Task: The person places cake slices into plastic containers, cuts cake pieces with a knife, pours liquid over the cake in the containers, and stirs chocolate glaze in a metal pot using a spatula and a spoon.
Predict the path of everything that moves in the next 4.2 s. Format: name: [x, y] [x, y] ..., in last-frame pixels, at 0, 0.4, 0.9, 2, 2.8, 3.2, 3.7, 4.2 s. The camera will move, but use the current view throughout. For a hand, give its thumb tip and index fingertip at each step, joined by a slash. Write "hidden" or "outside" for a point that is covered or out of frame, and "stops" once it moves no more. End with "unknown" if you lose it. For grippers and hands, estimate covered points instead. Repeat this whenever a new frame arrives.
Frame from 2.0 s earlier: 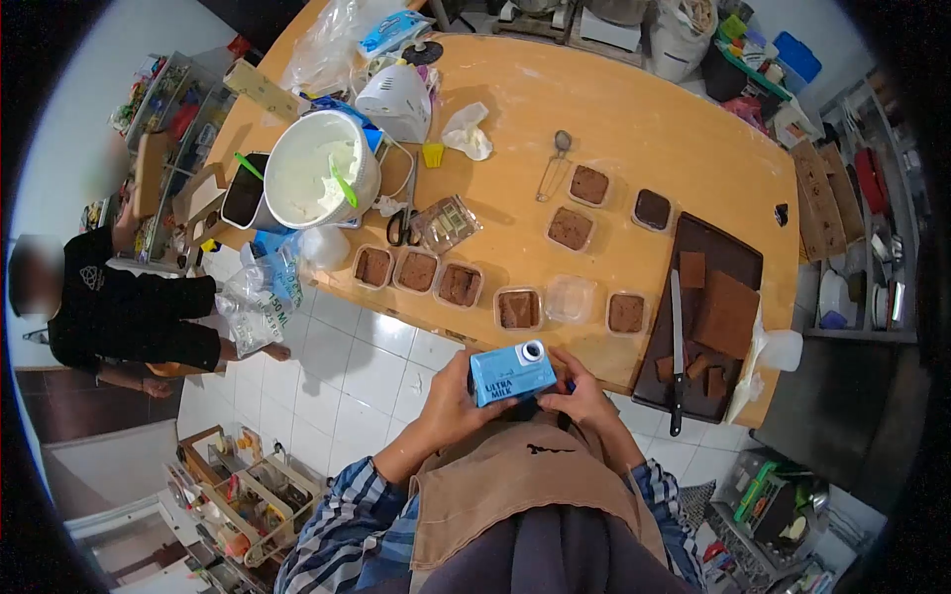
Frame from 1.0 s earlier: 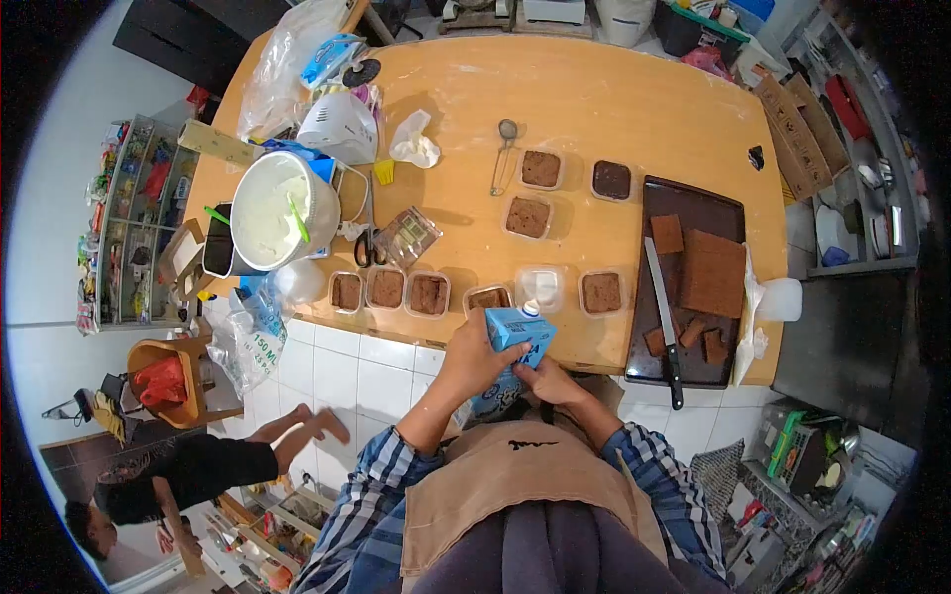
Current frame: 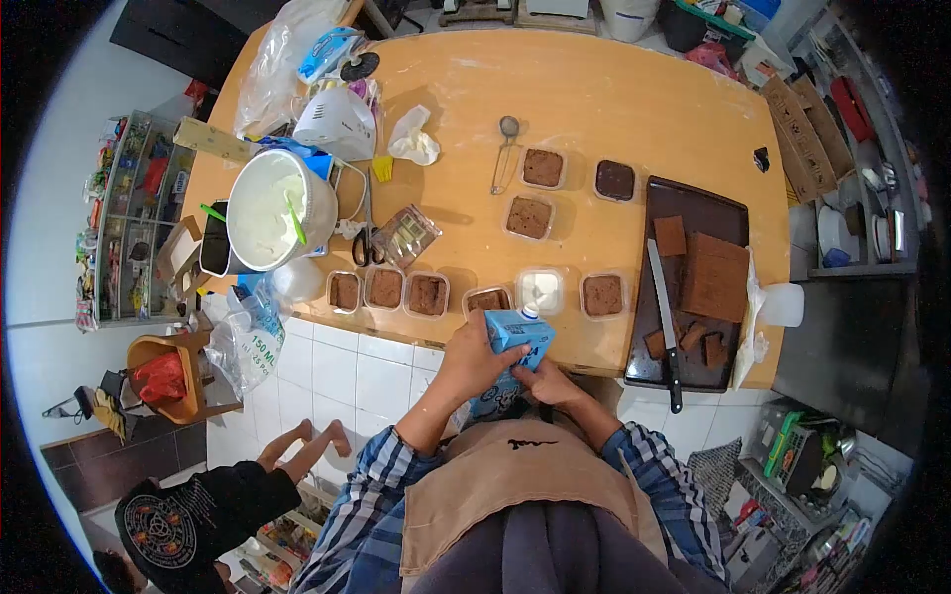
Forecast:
blue milk carton: [514, 350] [518, 347] [509, 365] [486, 372] [449, 368] [443, 361] [446, 354] [461, 338]
blue screw cap: hidden hidden [600, 325] [520, 336] [474, 338] [469, 332] [467, 322] [486, 306]
left hand: [524, 350]/[488, 327] [520, 367]/[487, 334] [504, 403]/[462, 352] [451, 417]/[412, 357] [400, 411]/[369, 352] [391, 400]/[362, 343] [394, 392]/[365, 328] [402, 382]/[375, 313]
right hand: [510, 369]/[507, 348] [513, 373]/[508, 352] [582, 342]/[580, 304] [473, 365]/[477, 335] [415, 369]/[408, 341] [412, 373]/[410, 327] [398, 359]/[395, 311] [415, 332]/[413, 297]

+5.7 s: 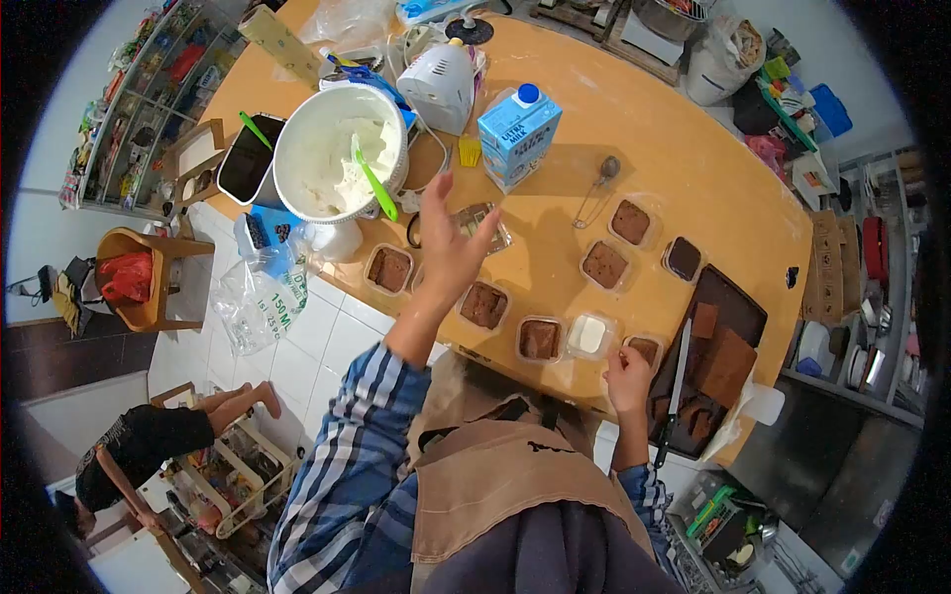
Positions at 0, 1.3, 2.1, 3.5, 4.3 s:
clear plastic tub for milk: [590, 336] [595, 344] [568, 341] [580, 343] [585, 325]
left hand: [493, 213]/[447, 176] [533, 373]/[510, 343] [534, 368]/[509, 340] stops
right hand: [611, 354]/[617, 352] [604, 365]/[612, 350] [583, 364]/[588, 349] [593, 365]/[600, 352] [597, 348]/[605, 337]

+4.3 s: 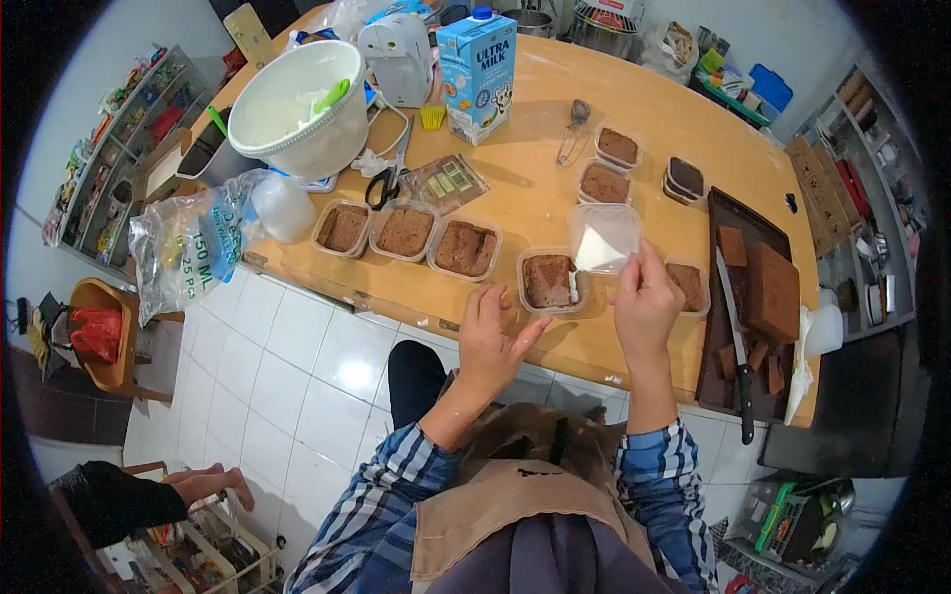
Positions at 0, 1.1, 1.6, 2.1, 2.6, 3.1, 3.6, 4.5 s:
clear plastic tub for milk: [605, 238] [581, 228] [579, 233] [564, 221] [548, 223] [546, 231] [546, 252] [563, 218]
right hand: [630, 261]/[636, 242] [610, 248]/[616, 230] [610, 254]/[614, 236] [594, 240]/[598, 221] [578, 242]/[583, 222] [579, 247]/[586, 225] [580, 269]/[591, 243] [593, 237]/[598, 216]

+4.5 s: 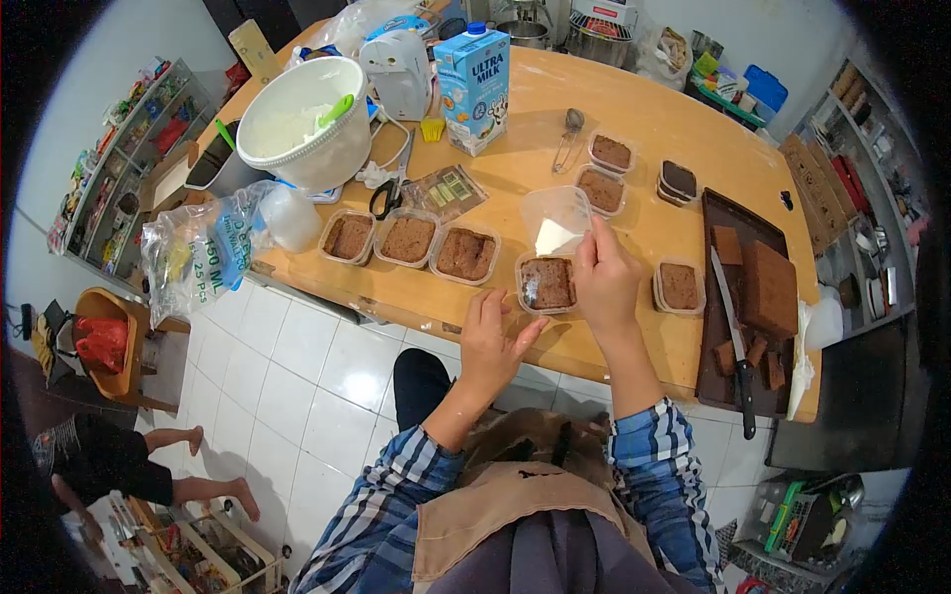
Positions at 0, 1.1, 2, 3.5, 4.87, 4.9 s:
clear plastic tub for milk: [557, 221] [592, 230] [597, 265] [613, 222] [543, 213] [543, 213]
left hand: [541, 321]/[505, 291] [540, 321]/[506, 289] [539, 322]/[506, 290] [541, 321]/[506, 291] [259, 361]/[258, 356] [236, 360]/[236, 355]
right hand: [587, 239]/[591, 218] [621, 249]/[629, 230] [626, 285]/[634, 265] [633, 241]/[627, 237] [631, 297]/[633, 289] [633, 308]/[632, 302]

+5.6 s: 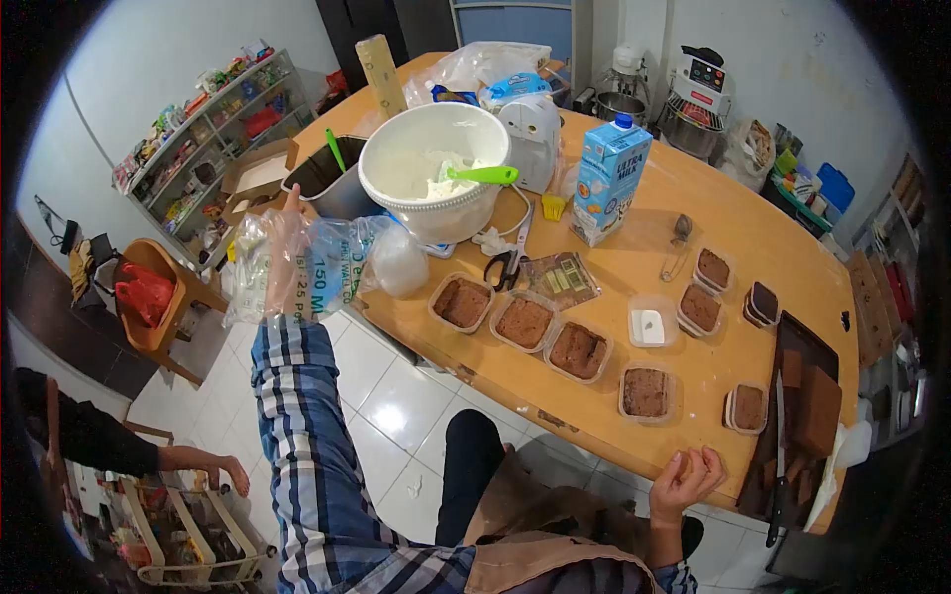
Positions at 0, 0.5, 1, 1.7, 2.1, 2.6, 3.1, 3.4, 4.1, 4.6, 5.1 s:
square metal pot of chocolate glaze: [330, 178] [328, 174] [251, 117] [279, 473] [467, 483] [501, 500] [526, 508] [514, 504] [515, 505] [516, 513] [523, 517]
green-handled spatula: [337, 156] [339, 153] [221, 90] [263, 529] [449, 520] [477, 528] [524, 516] [533, 534] [570, 483] [576, 481] [594, 482]
left hand: [294, 197]/[302, 197] [302, 194]/[304, 190] [202, 159]/[206, 153] [233, 515]/[237, 515] [382, 520]/[383, 505] [430, 529]/[434, 496] [462, 533]/[456, 539] [457, 535]/[450, 543] [448, 540]/[440, 555] [435, 541]/[423, 560] [441, 541]/[424, 559]
right hand: [683, 456]/[694, 452] [676, 454]/[681, 454] [677, 455]/[680, 458] [683, 467]/[688, 469] [667, 494]/[675, 493] [553, 522]/[554, 507] [533, 522]/[537, 508] [532, 533]/[528, 519] [585, 477]/[595, 471] [617, 470]/[626, 464] [618, 483]/[631, 475]

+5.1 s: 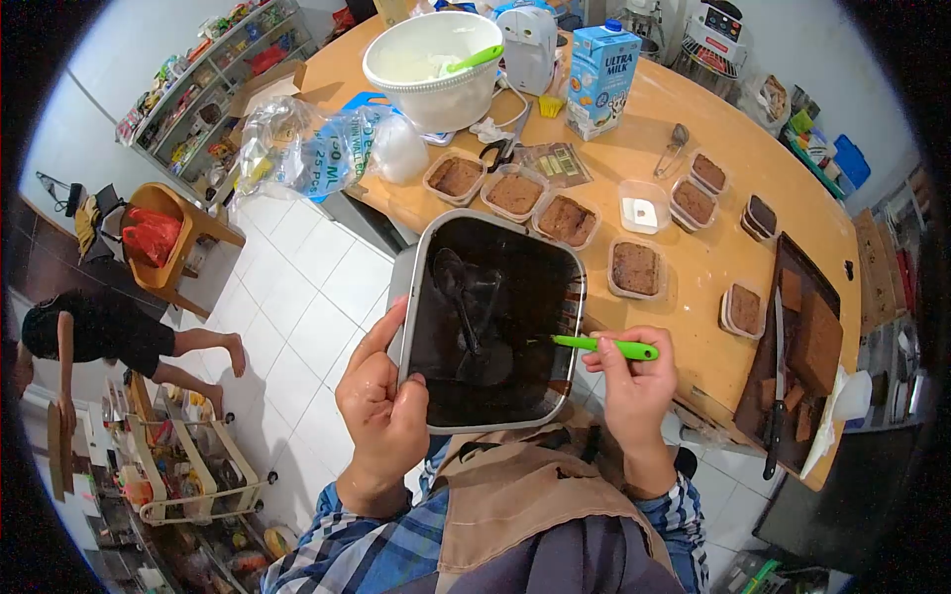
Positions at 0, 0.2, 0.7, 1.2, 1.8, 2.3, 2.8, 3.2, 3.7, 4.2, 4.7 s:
square metal pot of chocolate glaze: [489, 321] [493, 323] [498, 344] [507, 352] [511, 350] [505, 344] [501, 340] [499, 340] [501, 345] [499, 347] [568, 338]
green-handled spatula: [580, 343] [562, 350] [541, 346] [542, 344] [536, 350] [547, 350] [555, 344] [542, 346] [542, 341] [547, 350] [710, 417]
left hand: [410, 381]/[390, 401] [420, 384]/[401, 406] [425, 401]/[409, 420] [436, 404]/[415, 423] [434, 399]/[414, 415] [429, 395]/[412, 408] [426, 393]/[410, 406] [430, 392]/[411, 406] [431, 394]/[413, 408] [428, 400]/[411, 412] [446, 396]/[459, 348]
right hand: [604, 341]/[618, 335] [584, 341]/[595, 335] [565, 332]/[578, 325] [565, 323]/[583, 318] [553, 338]/[571, 331] [564, 338]/[577, 331] [568, 336]/[582, 327] [564, 322]/[581, 315] [560, 330]/[579, 318] [560, 331]/[578, 324] [754, 443]/[786, 420]

